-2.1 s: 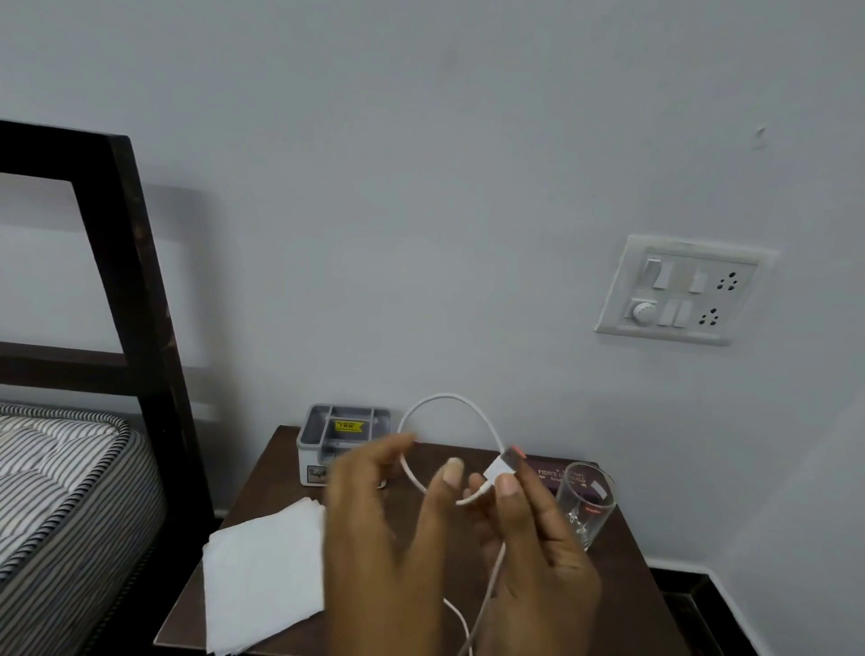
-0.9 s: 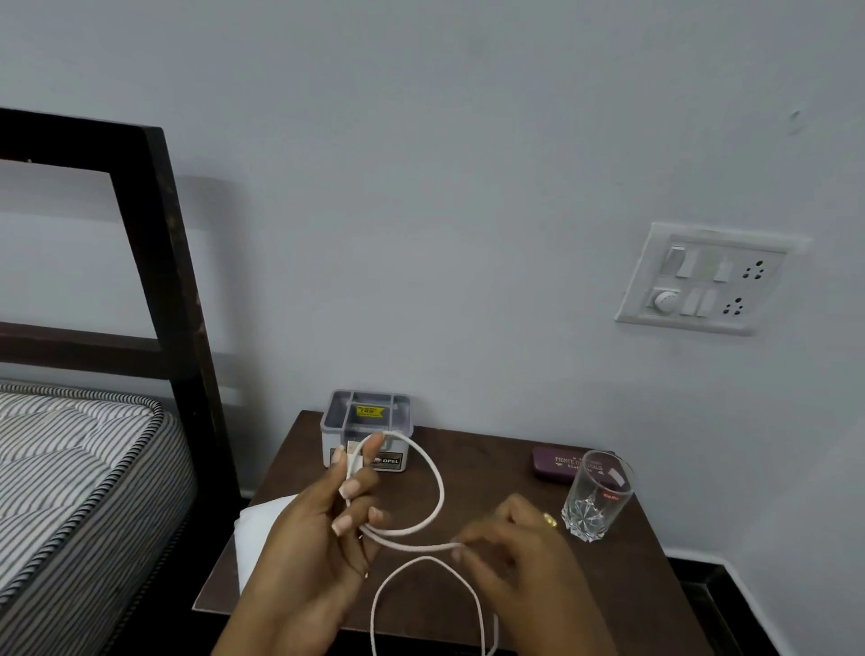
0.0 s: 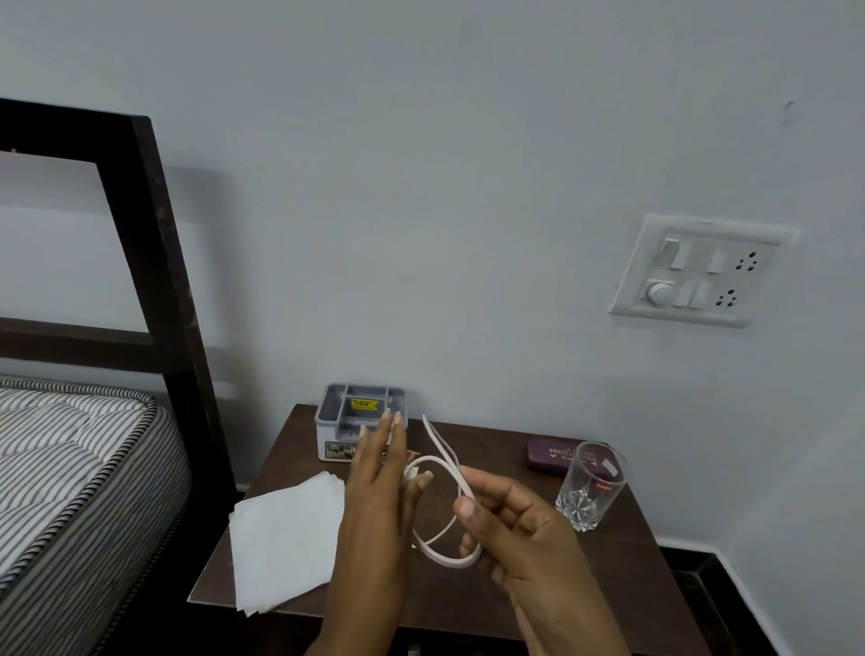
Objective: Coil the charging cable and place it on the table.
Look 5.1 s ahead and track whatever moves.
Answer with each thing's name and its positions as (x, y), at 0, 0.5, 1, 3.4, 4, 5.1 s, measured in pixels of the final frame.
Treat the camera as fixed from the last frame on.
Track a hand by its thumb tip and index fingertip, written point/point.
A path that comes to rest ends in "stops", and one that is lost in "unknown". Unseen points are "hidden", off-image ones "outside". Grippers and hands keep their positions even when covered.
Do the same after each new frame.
white charging cable: (441, 503) (438, 507) (453, 513) (467, 521) (472, 492) (443, 489)
left hand: (418, 462)/(402, 402) (425, 467)/(430, 434) (427, 451)/(451, 440) (445, 465)/(470, 497) (440, 451)/(462, 467) (385, 450)/(411, 479)
right hand: (453, 512)/(450, 467) (443, 512)/(446, 482) (449, 520)/(448, 480) (486, 485)/(475, 451) (500, 451)/(486, 429) (488, 467)/(459, 475)

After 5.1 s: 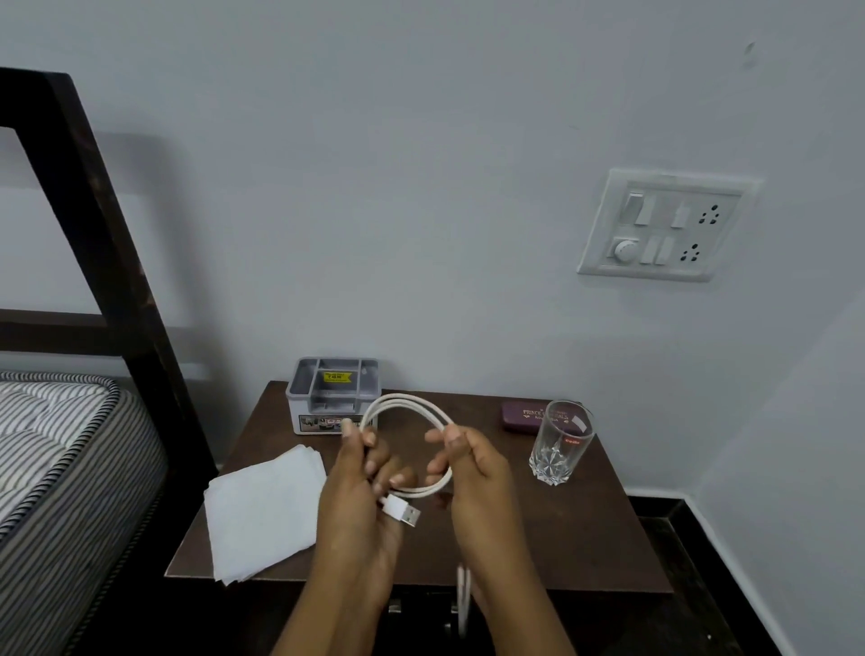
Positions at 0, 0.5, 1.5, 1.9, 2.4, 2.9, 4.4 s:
white charging cable: (407, 449) (432, 442) (423, 440) (450, 460) (436, 570) (452, 554) (458, 516)
left hand: (347, 415)/(372, 440) (388, 423)/(424, 446) (366, 425)/(392, 452) (418, 438)/(438, 465) (440, 464)/(441, 541) (440, 465)/(451, 515) (432, 453)/(462, 489)
right hand: (451, 425)/(423, 435) (469, 440)/(441, 442) (489, 421)/(440, 428) (482, 425)/(463, 418) (424, 515)/(442, 512) (438, 492)/(427, 494) (454, 453)/(447, 461)

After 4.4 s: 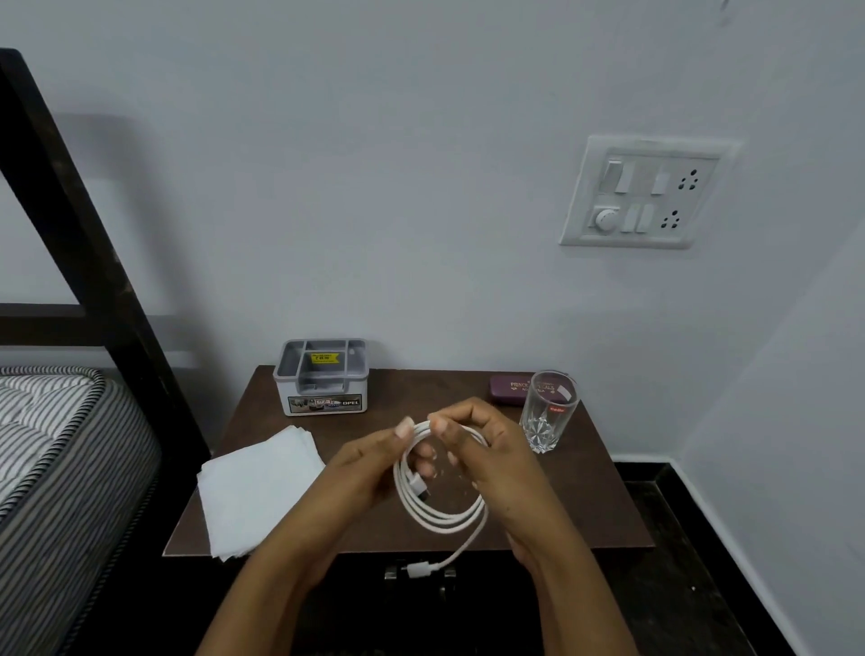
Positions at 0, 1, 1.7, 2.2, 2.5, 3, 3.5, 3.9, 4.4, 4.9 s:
white charging cable: (441, 482) (426, 469) (423, 443) (402, 438) (392, 438) (382, 424) (337, 424) (342, 419) (362, 410) (366, 417)
left hand: (413, 423)/(445, 456) (397, 407)/(418, 448) (379, 398)/(390, 431) (359, 405)/(382, 430) (345, 406)/(370, 429) (324, 416)/(359, 438) (286, 430)/(312, 442) (293, 425)/(313, 438) (309, 410)/(338, 417) (310, 402)/(352, 399)
right hand: (435, 421)/(429, 430) (432, 424)/(414, 419) (449, 422)/(437, 418) (427, 413)/(401, 437) (410, 420)/(402, 424) (373, 458)/(389, 440) (384, 441)/(382, 435) (380, 439)/(382, 431) (404, 433)/(388, 436) (424, 415)/(418, 418)

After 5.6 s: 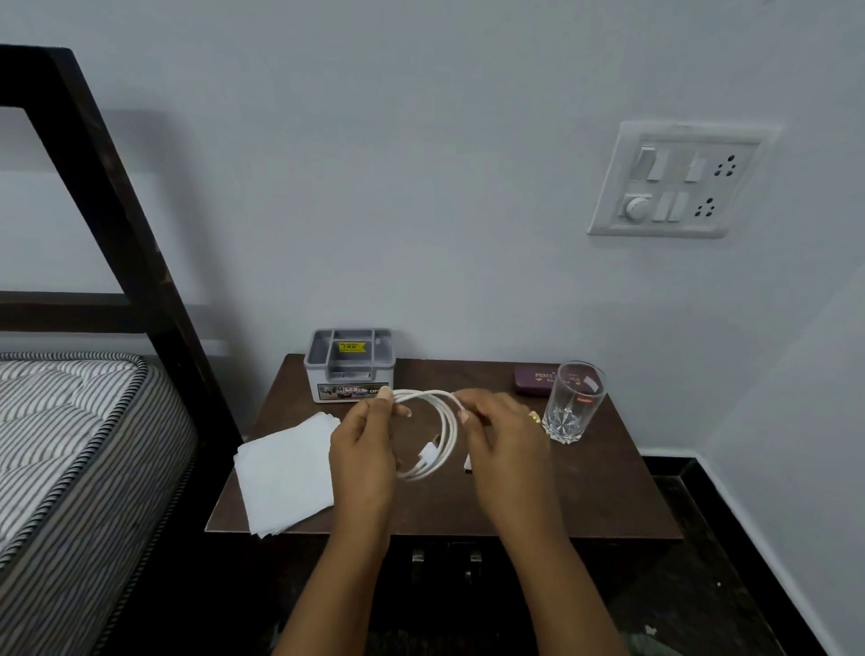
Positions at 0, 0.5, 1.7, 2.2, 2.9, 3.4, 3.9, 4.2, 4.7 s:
white charging cable: (420, 431) (416, 432) (412, 429) (417, 397) (337, 393) (449, 399) (438, 443) (430, 441) (441, 438)
left hand: (382, 388)/(408, 415) (382, 389)/(400, 397) (375, 400)/(394, 389) (380, 390)/(417, 391) (315, 387)/(349, 364) (394, 389)/(443, 420) (424, 401)/(443, 397) (412, 401)/(426, 388) (398, 398)/(430, 387)
right hand: (465, 412)/(446, 394) (456, 412)/(446, 397) (444, 417)/(431, 408) (420, 424)/(460, 377) (460, 406)/(464, 410) (477, 390)/(484, 389) (454, 413)/(448, 396) (452, 412)/(445, 395) (454, 408)/(454, 393)

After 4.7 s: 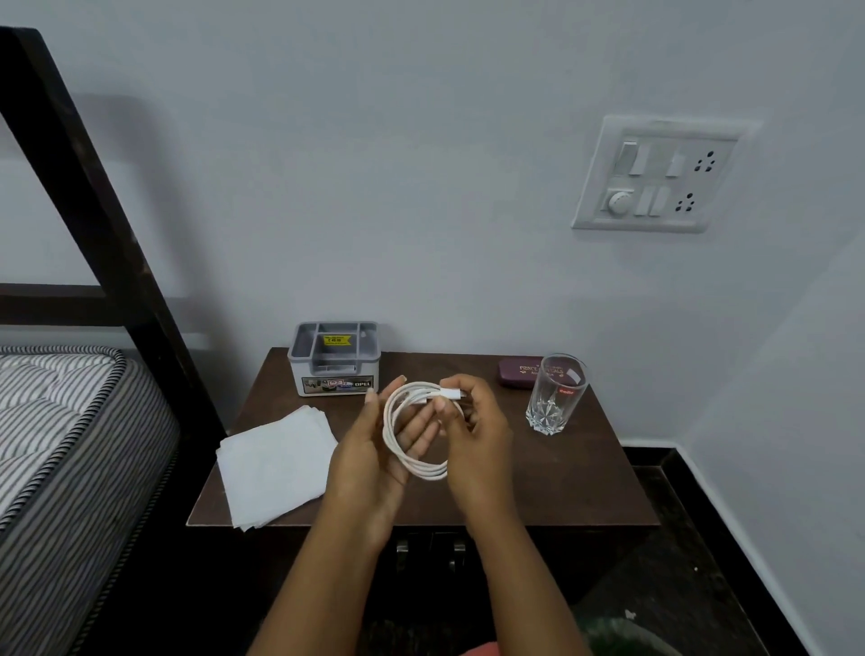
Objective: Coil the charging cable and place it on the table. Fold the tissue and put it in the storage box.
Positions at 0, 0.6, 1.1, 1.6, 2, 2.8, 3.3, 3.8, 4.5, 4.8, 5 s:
white charging cable: (423, 429) (420, 433) (423, 440) (385, 453) (289, 437) (312, 437) (316, 451) (294, 470) (293, 456) (294, 456) (299, 451)
stack of white tissues: (276, 465) (276, 465) (276, 465) (276, 465) (266, 459) (391, 445) (445, 454) stops
grey plastic storage box: (335, 358) (335, 358) (335, 358) (335, 358) (335, 358) (335, 358) (335, 358) (335, 358) (337, 359) (338, 377) (334, 379)
left hand: (381, 390)/(413, 379) (395, 405)/(396, 389) (400, 402)/(405, 388) (372, 425)/(381, 415) (266, 423)/(265, 414) (291, 425)/(286, 418) (297, 439)/(294, 438) (268, 473)/(266, 455) (289, 433)/(286, 417) (288, 438)/(288, 419) (298, 434)/(305, 414)
right hand: (437, 400)/(436, 385) (431, 401)/(430, 387) (431, 408)/(428, 387) (400, 409)/(396, 398) (303, 450)/(306, 418) (394, 459)/(405, 420) (374, 457)/(378, 419) (313, 499)/(295, 473) (364, 379)/(344, 367) (360, 400)/(342, 387) (370, 414)/(350, 384)

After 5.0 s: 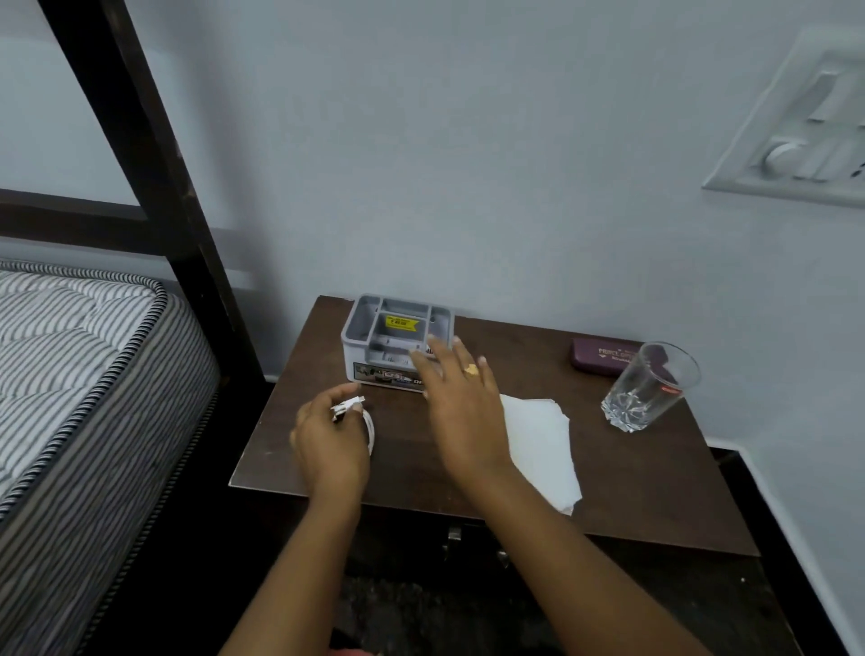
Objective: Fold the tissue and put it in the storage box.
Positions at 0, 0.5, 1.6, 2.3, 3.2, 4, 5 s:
white charging cable: (353, 421) (342, 435) stops
white tissue: hidden hidden (519, 440) (519, 442) (518, 443) (546, 517) (499, 568)
left hand: (355, 403)/(364, 382) (442, 477)/(456, 479) (428, 425)/(460, 467) (469, 470)/(462, 492) (473, 429)/(495, 460) (561, 499)/(581, 507) (481, 543)/(484, 516)
right hand: (436, 390)/(416, 351) (481, 494)/(479, 471) (493, 461)/(490, 466) (498, 464)/(496, 470) (512, 449)/(517, 466) (667, 454)/(547, 473) (539, 548)/(521, 514)

